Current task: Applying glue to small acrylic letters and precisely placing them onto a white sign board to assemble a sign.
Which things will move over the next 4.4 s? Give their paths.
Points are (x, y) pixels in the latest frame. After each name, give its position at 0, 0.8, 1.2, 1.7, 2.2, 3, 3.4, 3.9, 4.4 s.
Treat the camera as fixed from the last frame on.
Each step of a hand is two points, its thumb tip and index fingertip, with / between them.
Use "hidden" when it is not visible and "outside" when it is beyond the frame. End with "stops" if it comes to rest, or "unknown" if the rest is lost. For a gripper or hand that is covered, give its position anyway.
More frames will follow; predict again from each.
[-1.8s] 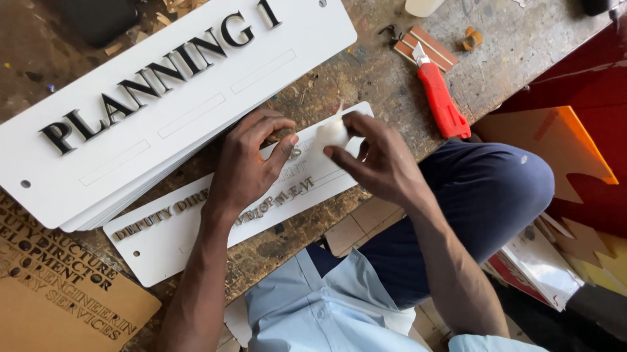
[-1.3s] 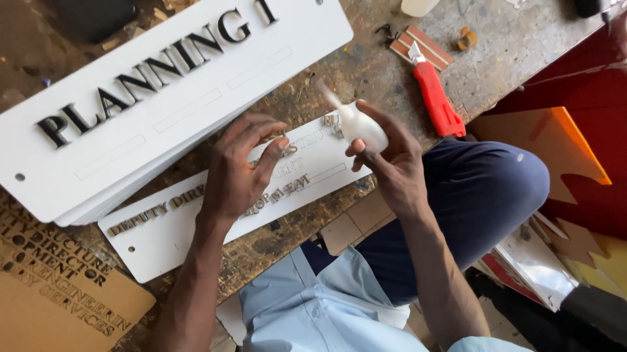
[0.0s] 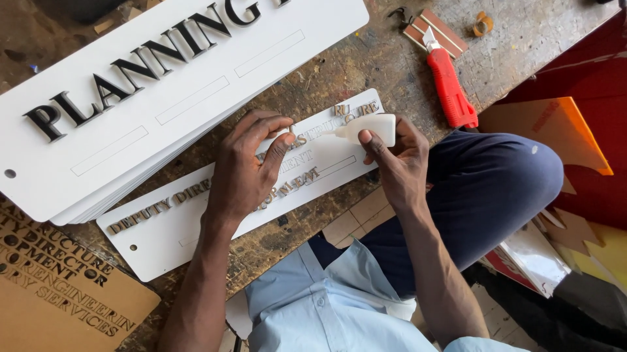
small white glue bottle: (371, 130) (373, 130) (374, 130) (374, 131) (368, 132) (375, 128) (388, 122) (380, 85) (345, 63)
small acrylic letter T: (291, 129) (291, 129) (291, 129) (291, 129) (292, 130) (292, 130) (304, 135) (310, 140) hidden
left hand: (290, 134)/(291, 122) (290, 135)/(291, 124) (289, 134)/(292, 124) (290, 135)/(292, 124) (292, 135)/(293, 123) (293, 137)/(293, 127) (306, 141)/(305, 127) (312, 143)/(308, 133) (313, 140)/(308, 136)
right hand: (360, 130)/(367, 127) (364, 130)/(368, 127) (365, 129)/(369, 126) (365, 129)/(369, 126) (359, 133)/(365, 128) (365, 127)/(370, 124) (390, 124)/(392, 113) (368, 102)/(375, 72) (341, 81)/(358, 40)

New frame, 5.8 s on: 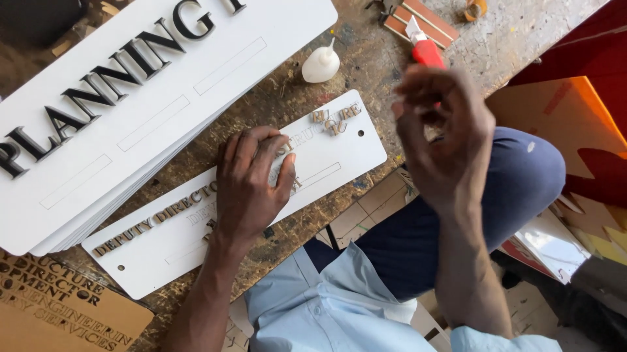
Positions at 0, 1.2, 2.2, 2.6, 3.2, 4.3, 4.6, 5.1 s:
left hand: (286, 152)/(286, 140) (293, 145)/(290, 138) (291, 145)/(290, 137) (292, 146)/(289, 138) (293, 151)/(289, 137) (281, 166)/(287, 138) (272, 164)/(282, 136) (261, 159)/(274, 152)
right hand: (403, 99)/(406, 86) (325, 168)/(317, 146) (314, 169)/(309, 150) (314, 169)/(310, 151) (313, 169)/(309, 150) (310, 172)/(306, 155) (311, 173)/(306, 157) (329, 94)/(346, 52)

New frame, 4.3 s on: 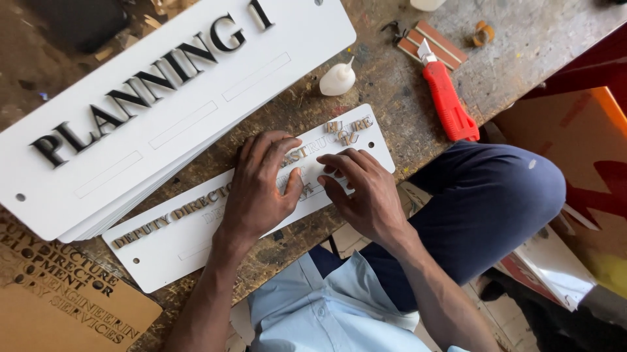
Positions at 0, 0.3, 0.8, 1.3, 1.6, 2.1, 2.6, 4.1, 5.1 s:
small white glue bottle: (337, 80) (337, 80) (337, 80) (356, 97) (396, 114) (408, 131) (391, 135) (368, 147) (370, 147)
small acrylic letter R: (331, 127) (331, 127) (331, 127) (331, 127) (331, 127) (332, 126) (285, 149) (279, 142) (279, 139)
left hand: (294, 172)/(302, 146) (286, 169)/(298, 144) (278, 163)/(291, 157) (258, 160)/(270, 155) (292, 156)/(300, 149) (327, 137)/(331, 116) (295, 154)/(287, 140) (279, 151)/(275, 138) (279, 150)/(275, 136)
right hand: (322, 178)/(319, 162) (323, 180)/(319, 165) (344, 107)/(361, 70) (338, 104)/(350, 77) (378, 121)/(399, 87) (386, 135)/(411, 101) (375, 148)/(403, 120) (355, 145)/(364, 141) (359, 143)/(367, 140)

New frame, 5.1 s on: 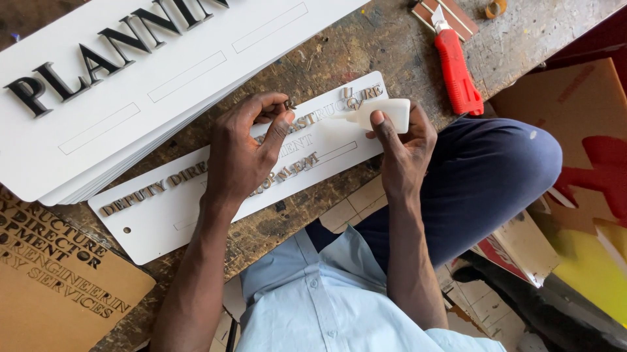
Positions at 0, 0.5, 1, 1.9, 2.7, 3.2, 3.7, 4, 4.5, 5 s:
small white glue bottle: (384, 115) (386, 117) (387, 114) (390, 117) (417, 118) (376, 36) (371, 32) stops
small acrylic letter R: (290, 104) (289, 103) (290, 103) (291, 104) (311, 125) (308, 125) (306, 119) (316, 126) (332, 123) (326, 113)
left hand: (291, 114)/(286, 99) (289, 115)/(285, 100) (291, 115)/(286, 101) (290, 113)/(286, 98) (310, 132)/(309, 115) (304, 131)/(303, 117) (307, 128)/(300, 110) (316, 132)/(308, 116) (328, 135)/(317, 107) (310, 129)/(315, 107)
right hand: (373, 111)/(378, 110) (375, 112)/(380, 112) (377, 109)/(380, 109) (379, 112)/(384, 110) (406, 121)/(421, 90) (365, 47)/(372, 15) (362, 104)/(360, 99) (326, 127)/(324, 127) (341, 125)/(339, 127) (337, 116)/(331, 118)

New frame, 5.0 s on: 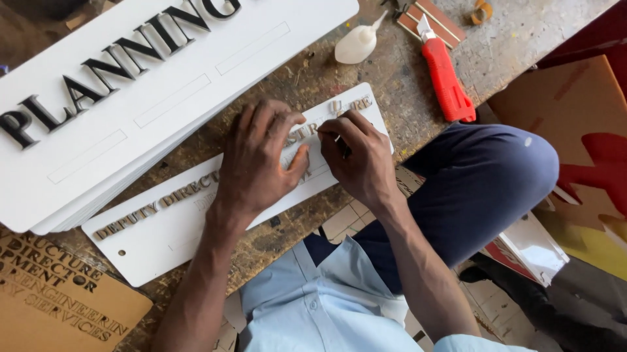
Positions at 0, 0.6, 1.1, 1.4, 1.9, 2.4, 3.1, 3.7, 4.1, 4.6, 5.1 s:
left hand: (299, 145)/(303, 123) (304, 140)/(303, 124) (305, 137)/(303, 123) stops

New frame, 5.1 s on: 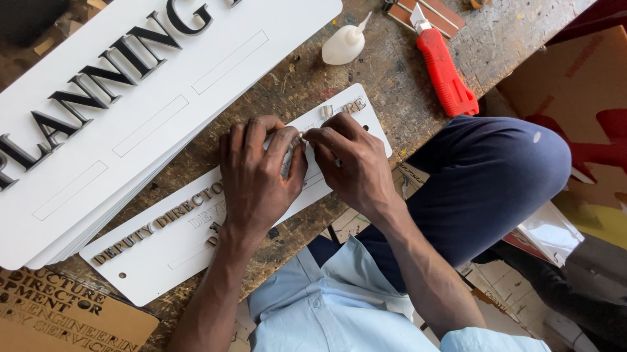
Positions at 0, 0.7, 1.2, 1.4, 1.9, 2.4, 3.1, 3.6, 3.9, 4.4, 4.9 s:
small white glue bottle: (343, 46) (343, 46) (343, 46) (343, 46) (343, 46) (343, 46) (343, 46) (345, 45) (433, 65) (460, 112) (449, 119)
left hand: (297, 144)/(296, 137) (298, 144)/(295, 135) (299, 149)/(295, 132) (299, 149)/(296, 132) (298, 152)/(293, 132) (281, 162)/(279, 134) (277, 158)/(276, 146) (324, 131)/(326, 117) (323, 125)/(326, 102) (322, 129)/(330, 103) (321, 121)/(334, 102)
right hand: (315, 141)/(304, 139) (315, 141)/(303, 141) (316, 140)/(306, 140) (315, 140)/(306, 135) (375, 117)/(381, 99) (371, 135)/(376, 113) (373, 131)/(379, 114) (332, 61)/(346, 22) (421, 89)/(433, 49) (440, 128)/(455, 79) (426, 136)/(442, 89)

